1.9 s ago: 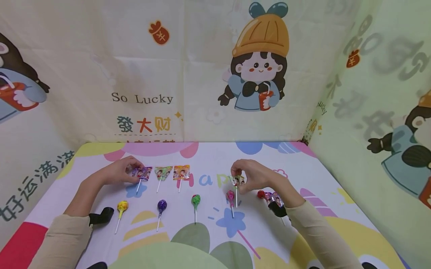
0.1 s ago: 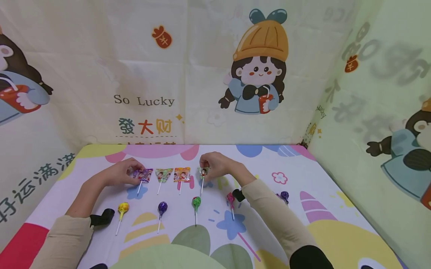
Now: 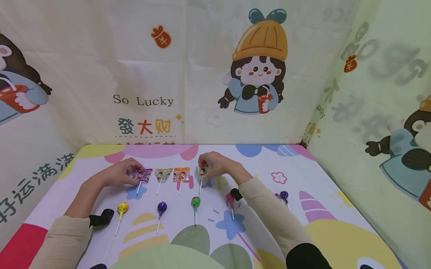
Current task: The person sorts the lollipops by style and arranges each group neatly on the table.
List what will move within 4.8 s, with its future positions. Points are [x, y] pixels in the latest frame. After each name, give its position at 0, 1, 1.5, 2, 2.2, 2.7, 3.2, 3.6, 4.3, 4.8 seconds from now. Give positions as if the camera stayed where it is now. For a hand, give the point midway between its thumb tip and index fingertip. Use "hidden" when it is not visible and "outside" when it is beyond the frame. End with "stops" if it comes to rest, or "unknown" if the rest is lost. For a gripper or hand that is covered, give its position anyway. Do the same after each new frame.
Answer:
right hand: [201, 176] [196, 175] [194, 176] [195, 176] [198, 177] [204, 184] [211, 191] [216, 196] [232, 198] [246, 196]

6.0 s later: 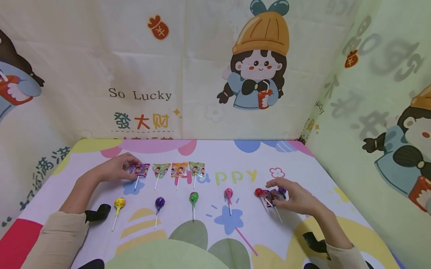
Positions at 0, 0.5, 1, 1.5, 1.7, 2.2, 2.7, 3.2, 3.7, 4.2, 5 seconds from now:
purple flat-packet lollipop: [271, 198] [271, 198] [271, 198] [270, 198] [270, 198] [273, 194] [273, 187] [267, 181] [255, 176] [246, 174] [233, 171]
right hand: [271, 197] [274, 200] [273, 203] [272, 202] [273, 202] [274, 199] [275, 192] [269, 186] [254, 181] [245, 177] [232, 175]

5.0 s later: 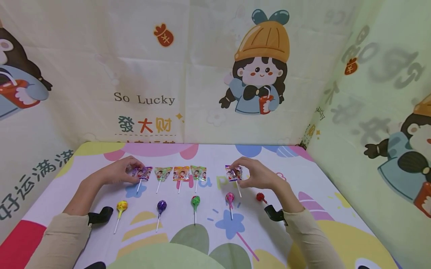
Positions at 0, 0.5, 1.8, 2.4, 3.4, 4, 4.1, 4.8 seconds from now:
purple flat-packet lollipop: [234, 174] [227, 172] [216, 174] stops
right hand: [234, 178] [226, 176] [214, 177] [214, 177] [215, 193] [206, 204] [205, 205] [176, 212]

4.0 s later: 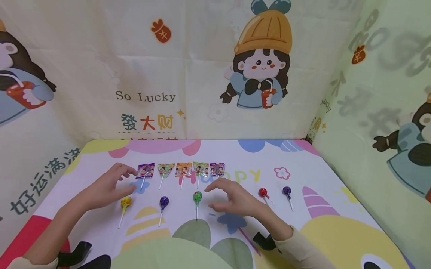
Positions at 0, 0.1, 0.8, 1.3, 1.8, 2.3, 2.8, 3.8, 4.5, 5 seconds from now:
yellow round lollipop: [125, 203] [125, 203] [125, 203] [125, 203] [125, 202] [126, 201] [132, 193] stops
purple round lollipop: [164, 203] [164, 203] [164, 203] [164, 203] [163, 201] [164, 204] [165, 204] [165, 203] [151, 195] [147, 195]
left hand: [135, 184] [134, 186] [129, 202] [124, 205] [125, 206] [127, 207] [132, 197] stops
right hand: [208, 200] [206, 201] [178, 208] [160, 206] [158, 205] [159, 208] [160, 208] [159, 206] [146, 197] [142, 196]

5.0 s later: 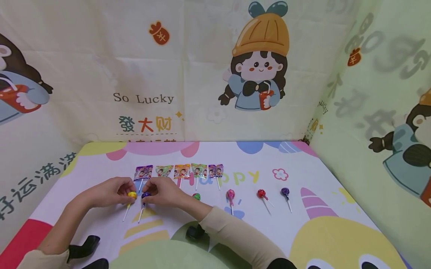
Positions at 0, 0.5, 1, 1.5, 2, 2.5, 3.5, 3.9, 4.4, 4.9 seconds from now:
right hand: [140, 199] [138, 200] [141, 198] [158, 191] [177, 193] [189, 196] [191, 202] [191, 202] [192, 203] [189, 200]

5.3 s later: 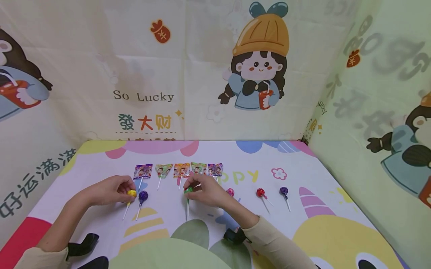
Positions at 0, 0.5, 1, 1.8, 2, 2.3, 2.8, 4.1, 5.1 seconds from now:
green round lollipop: [189, 191] [175, 189] [166, 189] [158, 193] [157, 193] stops
right hand: [184, 195] [171, 193] [161, 192] [153, 196] [152, 196] [152, 197] [150, 197] [176, 195] [207, 188]

